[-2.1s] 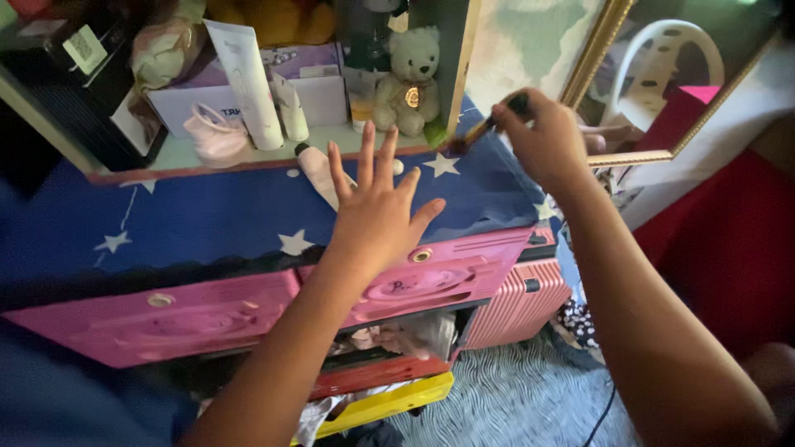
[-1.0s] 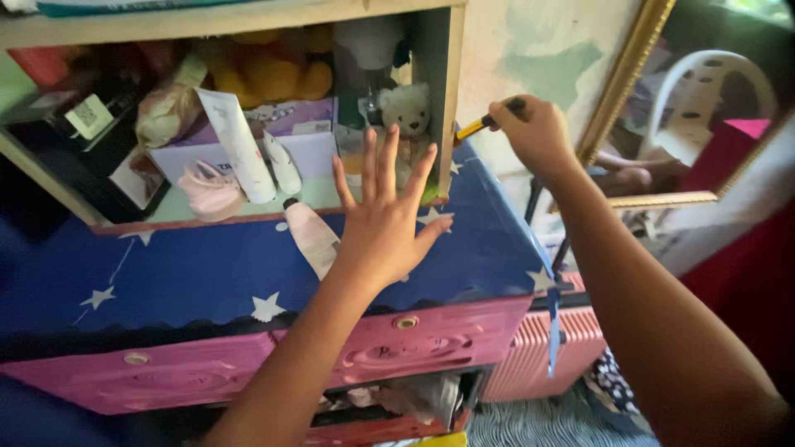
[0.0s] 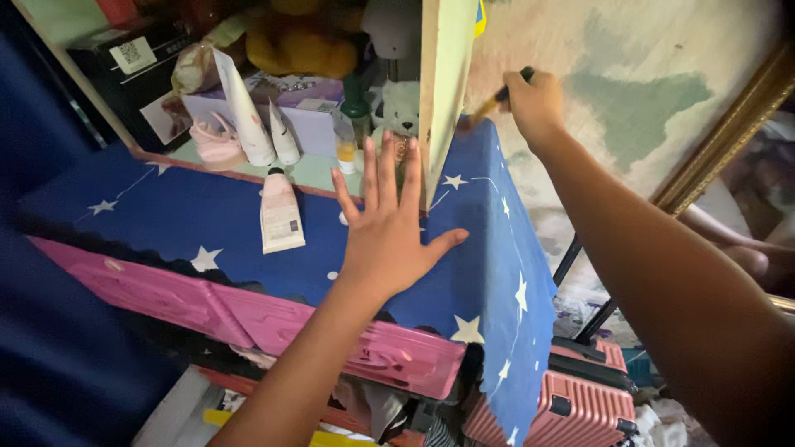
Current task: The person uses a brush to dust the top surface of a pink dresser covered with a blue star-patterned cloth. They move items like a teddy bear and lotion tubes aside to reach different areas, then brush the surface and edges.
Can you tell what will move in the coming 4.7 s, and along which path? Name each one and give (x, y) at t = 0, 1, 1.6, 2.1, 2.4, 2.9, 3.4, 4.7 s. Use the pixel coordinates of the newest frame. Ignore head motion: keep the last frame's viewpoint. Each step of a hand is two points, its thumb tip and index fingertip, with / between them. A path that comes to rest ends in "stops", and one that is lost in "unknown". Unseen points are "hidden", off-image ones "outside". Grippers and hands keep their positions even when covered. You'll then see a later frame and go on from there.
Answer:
makeup brush with gold and black handle: (494, 101) (529, 125) (491, 133) (500, 92) (514, 27) (500, 18) (504, 12) (470, 26)
left hand: (466, 236)/(407, 141) (477, 258)/(422, 141) (477, 260)/(422, 139) (477, 259)/(419, 139) (470, 259)/(417, 140) (458, 260)/(404, 143) (445, 174)/(380, 77) (472, 136)/(385, 68)
right hand: (509, 79)/(504, 96) (545, 91)/(539, 108) (494, 98)/(497, 115) (522, 60)/(520, 78) (565, 15)/(541, 40) (564, 9)/(525, 26) outside/(535, 23) (515, 21)/(490, 33)

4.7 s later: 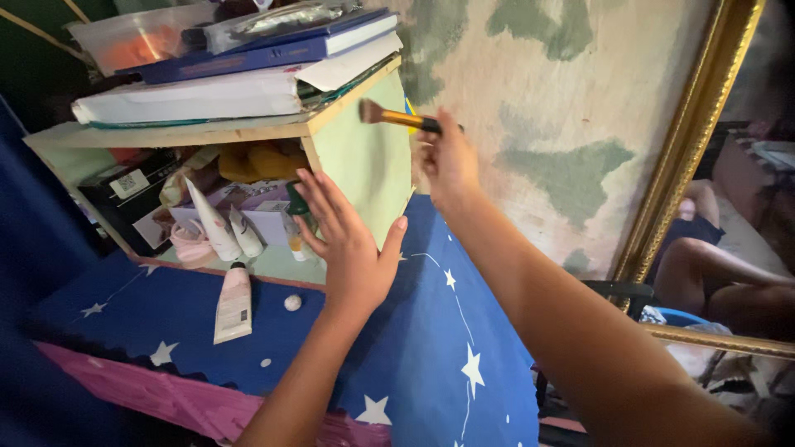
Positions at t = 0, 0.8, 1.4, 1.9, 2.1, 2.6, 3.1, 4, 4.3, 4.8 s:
makeup brush with gold and black handle: (409, 120) (432, 106) (440, 172) (435, 191) (432, 231) (408, 274) (425, 257) (440, 243) (441, 229) (456, 220)
left hand: (404, 219)/(317, 177) (389, 230)/(317, 178) (391, 280)/(333, 219) (400, 306)/(357, 239) (403, 309)/(361, 243) (419, 329)/(343, 244) (411, 319)/(392, 270) (458, 357)/(442, 339) (455, 349)/(438, 350) (452, 320)/(436, 308)
right hand: (444, 112)/(428, 123) (448, 98)/(439, 107) (445, 160)/(446, 168) (453, 168)/(444, 188) (441, 199)/(438, 218) (422, 250)/(418, 257) (430, 243)/(429, 245) (439, 238)/(447, 236) (443, 221)/(448, 218) (461, 202)/(464, 209)

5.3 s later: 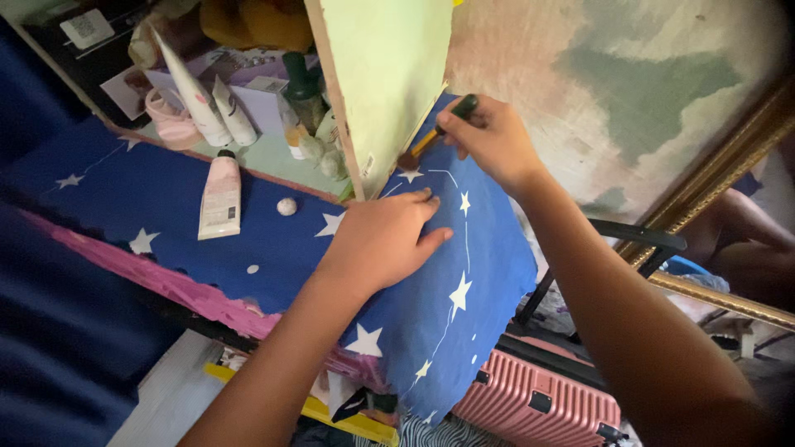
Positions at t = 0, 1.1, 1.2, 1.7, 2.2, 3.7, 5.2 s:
makeup brush with gold and black handle: (435, 133) (483, 65) (459, 84) (485, 91) (473, 103) (425, 188) (398, 224)
left hand: (444, 234)/(431, 202) (464, 192)/(430, 151) (464, 189)/(430, 157) (460, 189)/(432, 156) (445, 210)/(424, 188) (254, 250)/(262, 236) (259, 280)/(270, 260)
right hand: (445, 117)/(447, 122) (491, 49)/(493, 61) (470, 64)/(471, 73) (502, 67)/(499, 83) (488, 82)/(486, 99) (428, 164)/(431, 171) (401, 197)/(414, 212)

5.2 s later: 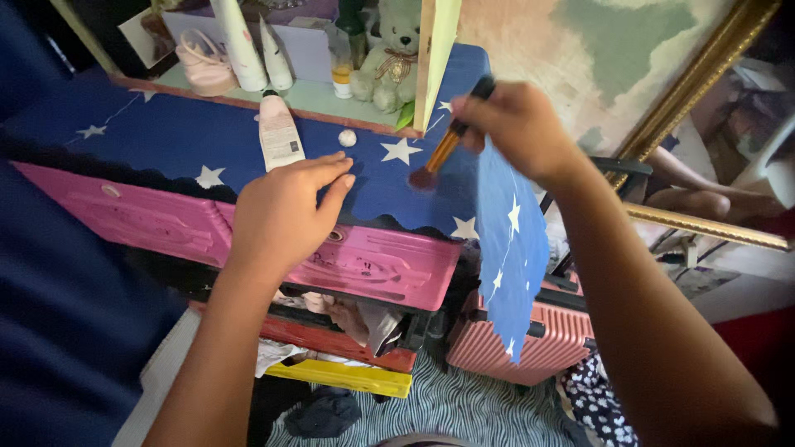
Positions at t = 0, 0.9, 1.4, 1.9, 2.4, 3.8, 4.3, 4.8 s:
makeup brush with gold and black handle: (452, 135) (457, 127) (451, 161) (421, 136) (405, 132) (410, 131) (420, 127) (417, 124)
pink lotion tube with black cap: (280, 132) (280, 132) (280, 132) (280, 132) (280, 132) (282, 98) (308, 39) (305, 36)
small white ball: (348, 138) (348, 138) (348, 138) (348, 138) (348, 136) (349, 98) stops
left hand: (348, 179)/(349, 165) (343, 200)/(343, 186) (284, 196)/(288, 176) (249, 164)/(255, 141) (345, 148)/(343, 136) (268, 109)/(268, 107) (299, 35)/(281, 20) (301, 48)/(291, 33)
right hand: (460, 107)/(464, 126) (474, 97)/(465, 118) (465, 119)/(455, 137) (434, 109)/(435, 128) (416, 105)/(426, 133) (426, 99)/(423, 124) (436, 94)/(437, 118) (409, 106)/(435, 118)

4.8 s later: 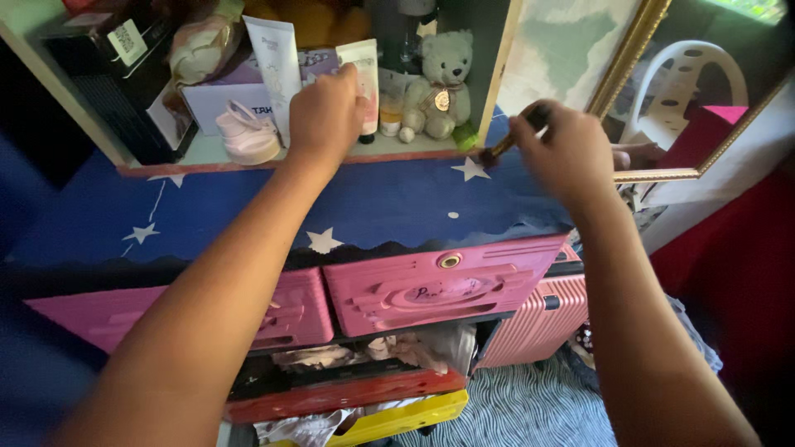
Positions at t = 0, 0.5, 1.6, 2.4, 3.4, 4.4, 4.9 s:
makeup brush with gold and black handle: (512, 137) (470, 148) (469, 130) (470, 146) (460, 147) (452, 151) (446, 147)
left hand: (363, 98)/(351, 86) (376, 100)/(359, 109) (361, 139)/(348, 146) (354, 153)/(355, 148) (310, 227)/(322, 210) (315, 228)/(321, 215) (312, 228)/(322, 217)
right hand: (510, 122)/(522, 129) (459, 146)/(460, 135) (481, 107)/(478, 131) (479, 121)/(481, 139) (467, 140)/(465, 149) (468, 132)/(466, 149) (464, 129)/(462, 146)

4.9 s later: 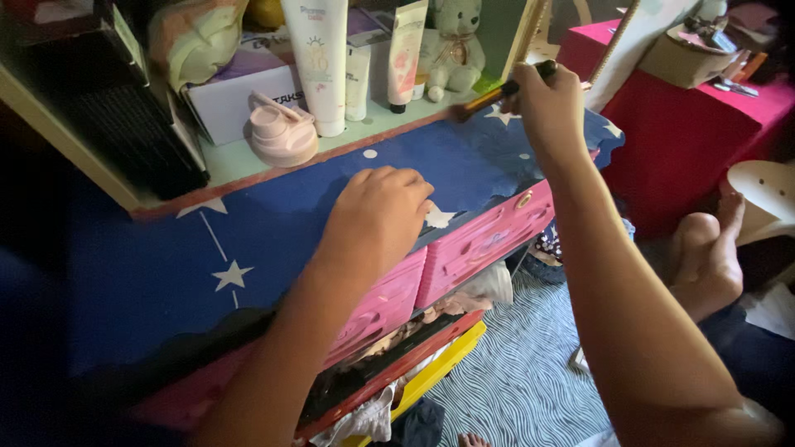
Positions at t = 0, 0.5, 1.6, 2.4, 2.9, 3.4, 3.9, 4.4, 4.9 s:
makeup brush with gold and black handle: (499, 93) (442, 119) (414, 116) (430, 137) (484, 116) (496, 107) (518, 130) (546, 126) (595, 129)
left hand: (430, 206)/(431, 192) (429, 207)/(429, 190) (423, 205)/(425, 202) (451, 241)/(446, 217) (455, 234)/(441, 222) (415, 176)/(408, 170) (401, 177)/(409, 163) (407, 177)/(408, 170) (401, 171)/(405, 167)
right hand: (522, 71)/(514, 89) (456, 96)/(457, 107) (437, 102)/(431, 121) (452, 98)/(447, 123) (503, 89)/(497, 112) (521, 88)/(507, 104) (553, 93)/(533, 115) (584, 98)/(564, 113) (637, 99)/(617, 115)

